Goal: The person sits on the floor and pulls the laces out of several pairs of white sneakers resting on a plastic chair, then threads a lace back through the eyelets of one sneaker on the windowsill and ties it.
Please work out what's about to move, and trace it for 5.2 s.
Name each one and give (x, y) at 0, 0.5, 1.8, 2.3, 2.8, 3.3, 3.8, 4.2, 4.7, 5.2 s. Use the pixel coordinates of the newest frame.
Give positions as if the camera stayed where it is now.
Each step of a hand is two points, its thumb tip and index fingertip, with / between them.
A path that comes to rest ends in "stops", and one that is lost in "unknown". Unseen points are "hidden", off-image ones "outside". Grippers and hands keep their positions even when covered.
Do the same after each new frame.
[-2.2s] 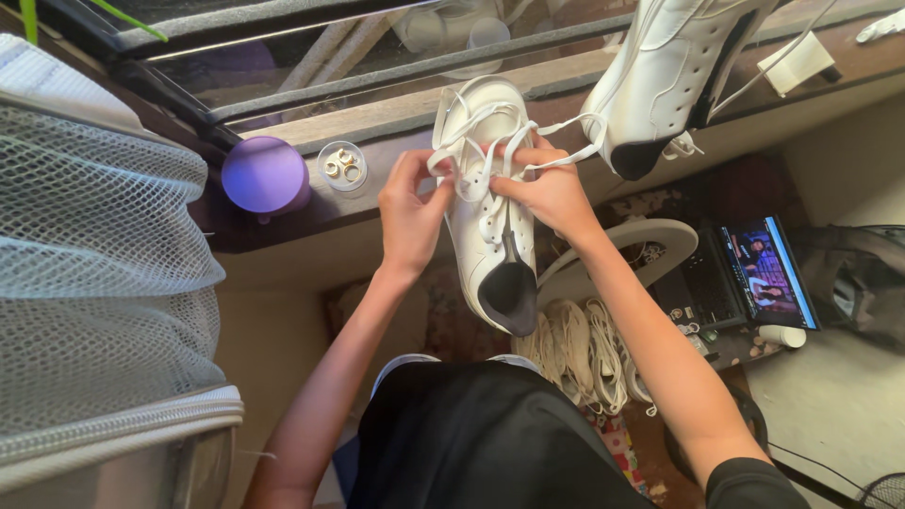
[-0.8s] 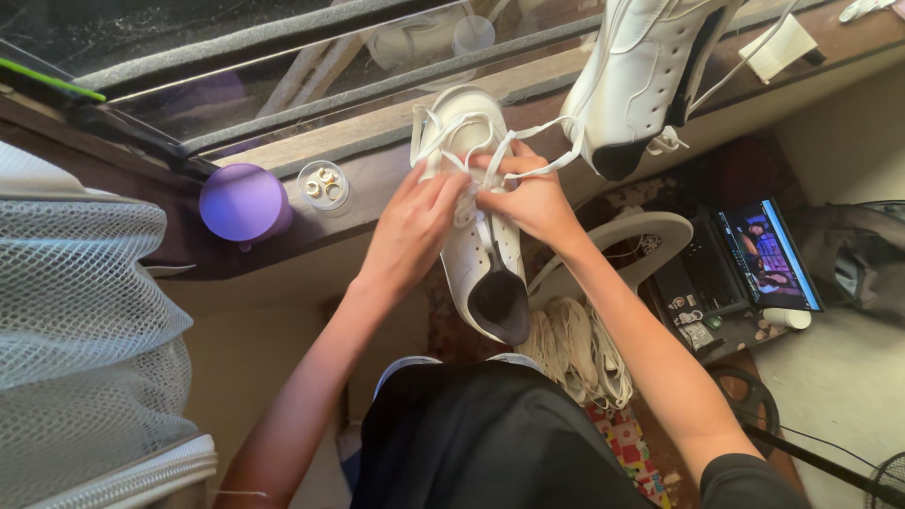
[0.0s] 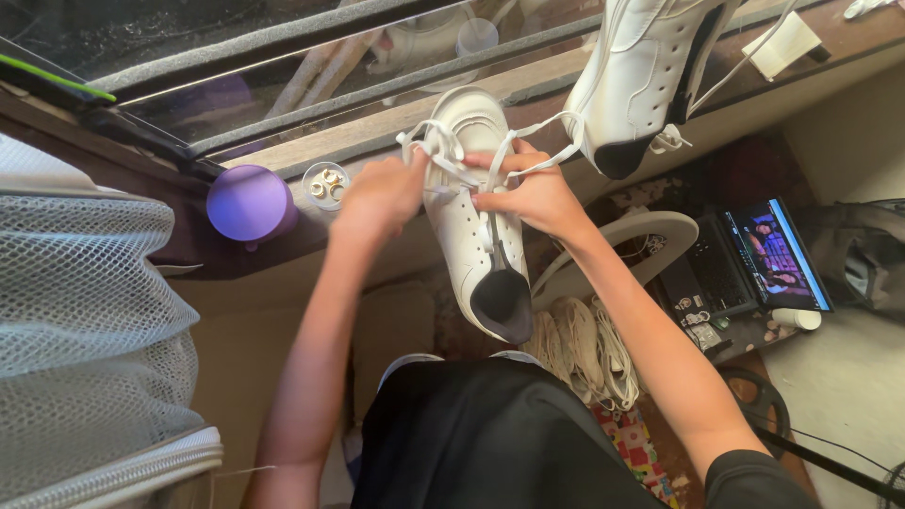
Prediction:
white shoelace: (467, 164) (470, 165) (468, 167) (474, 177) (480, 182) (479, 173) (483, 171) (491, 185) (485, 179) (456, 170)
left hand: (423, 147)/(406, 196) (448, 198)/(443, 185) (459, 202)/(444, 196) (457, 196)/(451, 189) (465, 195)/(451, 191) (461, 197)/(454, 187) (472, 200)/(455, 181) (471, 203)/(473, 169) (472, 191)/(474, 183) (463, 230)/(466, 214)
right hand: (475, 207)/(467, 162) (478, 207)/(468, 162) (477, 195)/(477, 156) (477, 219)/(474, 195) (484, 211)/(480, 200) (472, 208)/(473, 185) (469, 205)/(479, 188) (498, 248)/(510, 235) (490, 257)/(520, 148) (496, 230)/(499, 154)

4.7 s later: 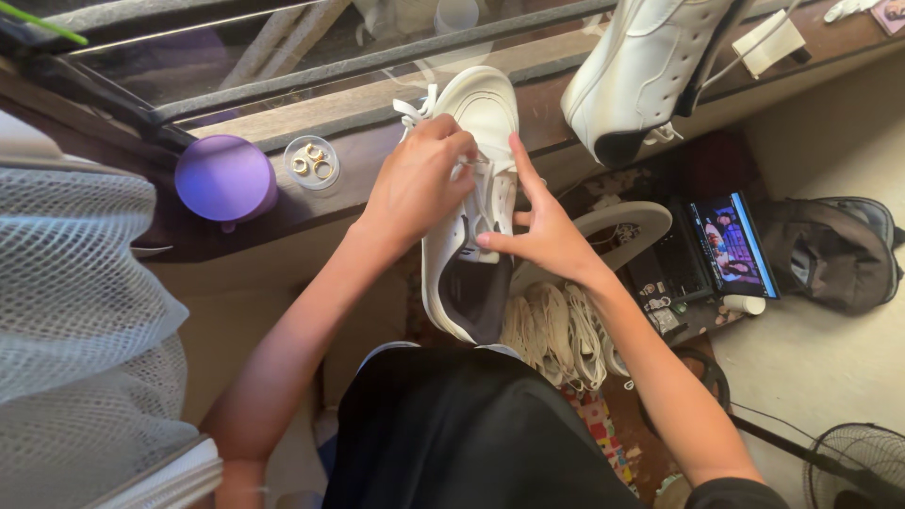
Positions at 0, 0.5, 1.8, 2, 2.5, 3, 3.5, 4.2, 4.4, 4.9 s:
white sneaker with black lining: (474, 202) (454, 199) (492, 219) (490, 212) (510, 180) (520, 173) (518, 171) (495, 167) (490, 160) (510, 211)
white shoelace: (478, 161) (449, 151) (491, 171) (489, 193) (490, 173) (500, 172) (502, 172) (483, 174) (467, 177) (497, 216)
white sneaker with black heel: (648, 68) (648, 68) (648, 68) (648, 68) (648, 68) (648, 68) (648, 68) (648, 68) (648, 68) (693, 20)
left hand: (464, 174)/(466, 165) (454, 215)/(459, 197) (472, 214)/(473, 199) (462, 257)/(450, 249) (418, 369)/(413, 356) (473, 213)/(470, 200) (484, 202)/(466, 203) (509, 180)/(446, 110) (719, 180)/(809, 88) (659, 121)/(744, 14)
right hand: (481, 243)/(514, 131) (485, 215)/(491, 136) (534, 213)/(471, 201) (523, 214)/(470, 206) (544, 175)/(492, 165) (543, 193)/(500, 176) (544, 188)/(496, 172) (525, 181)/(482, 175) (518, 189)/(497, 207) (547, 210)/(501, 210)

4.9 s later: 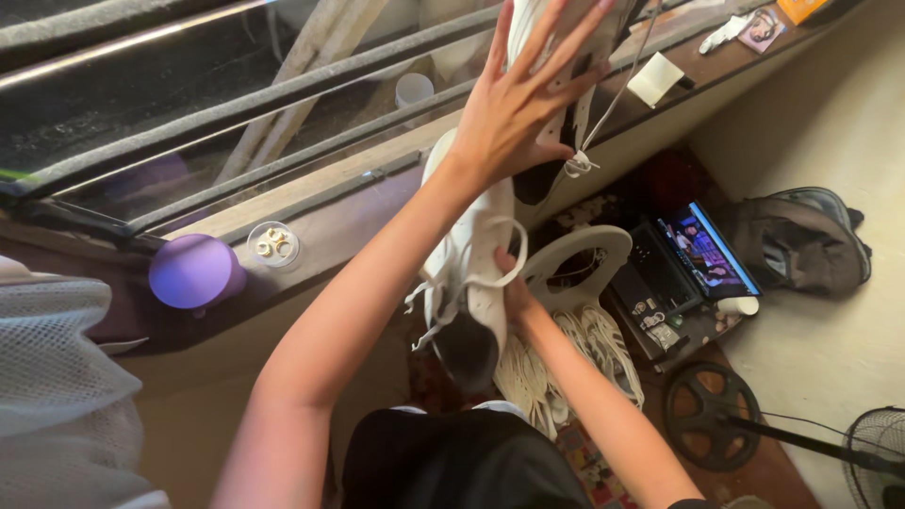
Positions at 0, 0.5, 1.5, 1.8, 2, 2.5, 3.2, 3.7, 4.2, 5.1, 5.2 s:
white sneaker with black lining: (471, 254) (486, 264) (448, 214) (456, 212) (458, 219) (468, 259) (559, 312) (599, 286) (655, 278) (475, 259) (454, 243)
white shoelace: (460, 262) (470, 272) (447, 251) (446, 248) (449, 243) (465, 273) (565, 318) (587, 292) (570, 318) (473, 286) (455, 270)
white sneaker with black heel: (554, 78) (550, 93) (566, 133) stops
left hand: (569, 156)/(604, 64) (556, 126)/(567, 54) (474, 382)/(462, 382) (457, 388)/(431, 386) (436, 250)/(423, 247) (453, 290)/(441, 268) (541, 323)/(545, 314) (523, 365)/(521, 357) (468, 380)/(460, 378) (441, 219)/(440, 204) (416, 210)/(425, 209)
right hand: (503, 248)/(463, 256) (526, 249)/(472, 244) (481, 223)/(435, 220) (489, 209)/(432, 217) (492, 214)/(443, 213) (490, 276)/(460, 263) (578, 323)/(554, 300) (632, 292)/(601, 263) (686, 290)/(643, 253) (512, 257)/(473, 236) (489, 240)/(469, 211)

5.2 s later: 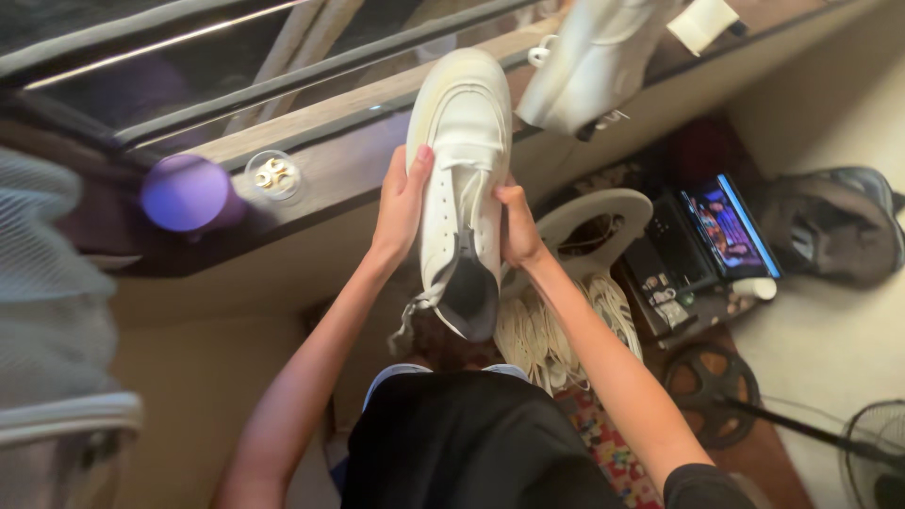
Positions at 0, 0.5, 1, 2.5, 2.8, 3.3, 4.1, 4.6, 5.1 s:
white sneaker with black lining: (462, 191) (433, 178) (435, 177) (432, 174) (433, 174) (432, 175) (437, 175) (469, 181) (463, 169)
white shoelace: (461, 219) (444, 171) (451, 169) (452, 165) (453, 167) (449, 176) (441, 187) (443, 196) (440, 187)
left hand: (424, 150)/(434, 153) (406, 145)/(398, 146) (409, 149)/(397, 146) (447, 187)/(443, 164) (437, 181)/(433, 160) (437, 203)/(431, 195) (427, 219)/(424, 210) (442, 224)/(414, 211) (431, 205)/(419, 199)
right hand: (499, 189)/(481, 159) (464, 156)/(462, 145) (461, 182)/(486, 139) (469, 168)/(469, 159) (467, 168)/(468, 161) (463, 161)/(475, 150) (464, 167)/(476, 147) (470, 195)/(490, 158) (470, 177)/(488, 142)

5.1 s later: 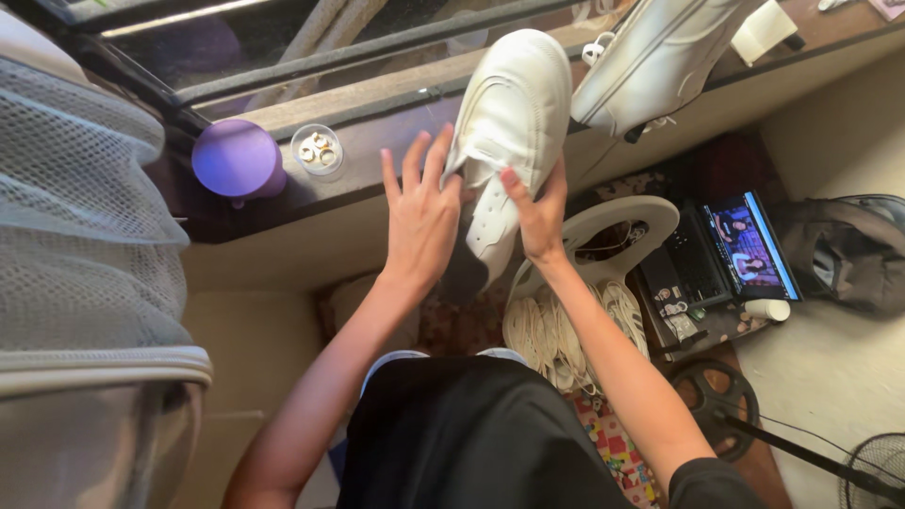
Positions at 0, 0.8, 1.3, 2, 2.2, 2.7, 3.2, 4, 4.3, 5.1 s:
white sneaker with black lining: (501, 161) (498, 176) (498, 176) (492, 178) (492, 179) (497, 178) (498, 179) (505, 177) (499, 177) (491, 173)
white shoelace: (477, 177) (485, 162) (496, 168) (463, 169) (459, 169) (506, 156) (475, 170) (485, 144) (506, 126) (456, 162)
left hand: (465, 195)/(453, 187) (482, 192)/(483, 175) (495, 183)/(487, 173) (393, 191)/(402, 208) (393, 195)/(396, 214) (505, 149)/(507, 163) (407, 208)/(412, 221) (468, 169)/(474, 181) (519, 113)/(518, 95) (436, 140)/(434, 118)
right hand: (508, 169)/(528, 136) (529, 154)/(514, 142) (532, 148)/(514, 139) (529, 145)/(507, 137) (532, 140)/(517, 127) (524, 144)/(551, 96) (516, 138)/(550, 90) (522, 131)/(554, 85) (517, 135)/(549, 88) (510, 131)/(541, 87)

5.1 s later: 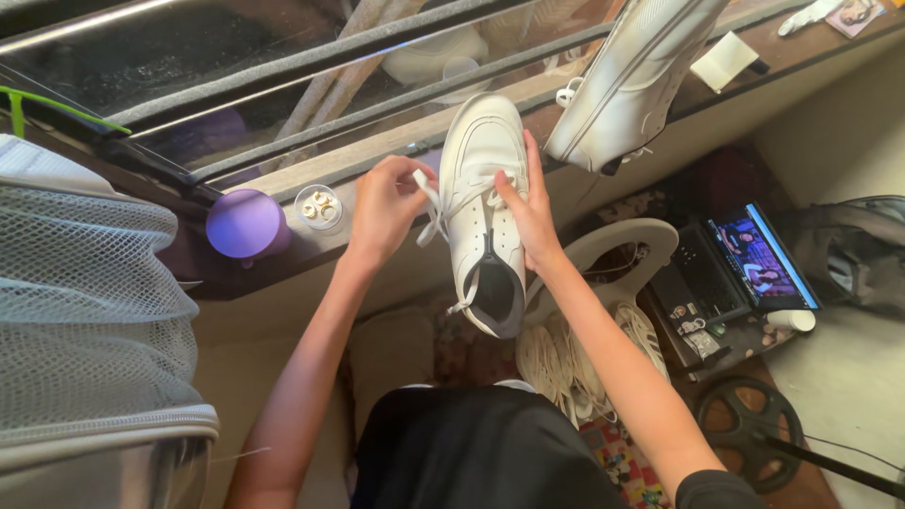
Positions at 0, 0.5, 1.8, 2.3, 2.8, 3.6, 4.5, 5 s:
white shoelace: (450, 205) (453, 207) (473, 253) (474, 242) (497, 241) (499, 248) (492, 236) (505, 240)
left hand: (429, 187)/(426, 167) (430, 192)/(420, 159) (486, 230)/(478, 214) (463, 196)/(446, 179) (471, 206)/(472, 183) (475, 233)/(476, 216) (477, 237)/(484, 213) (578, 346)/(580, 328)

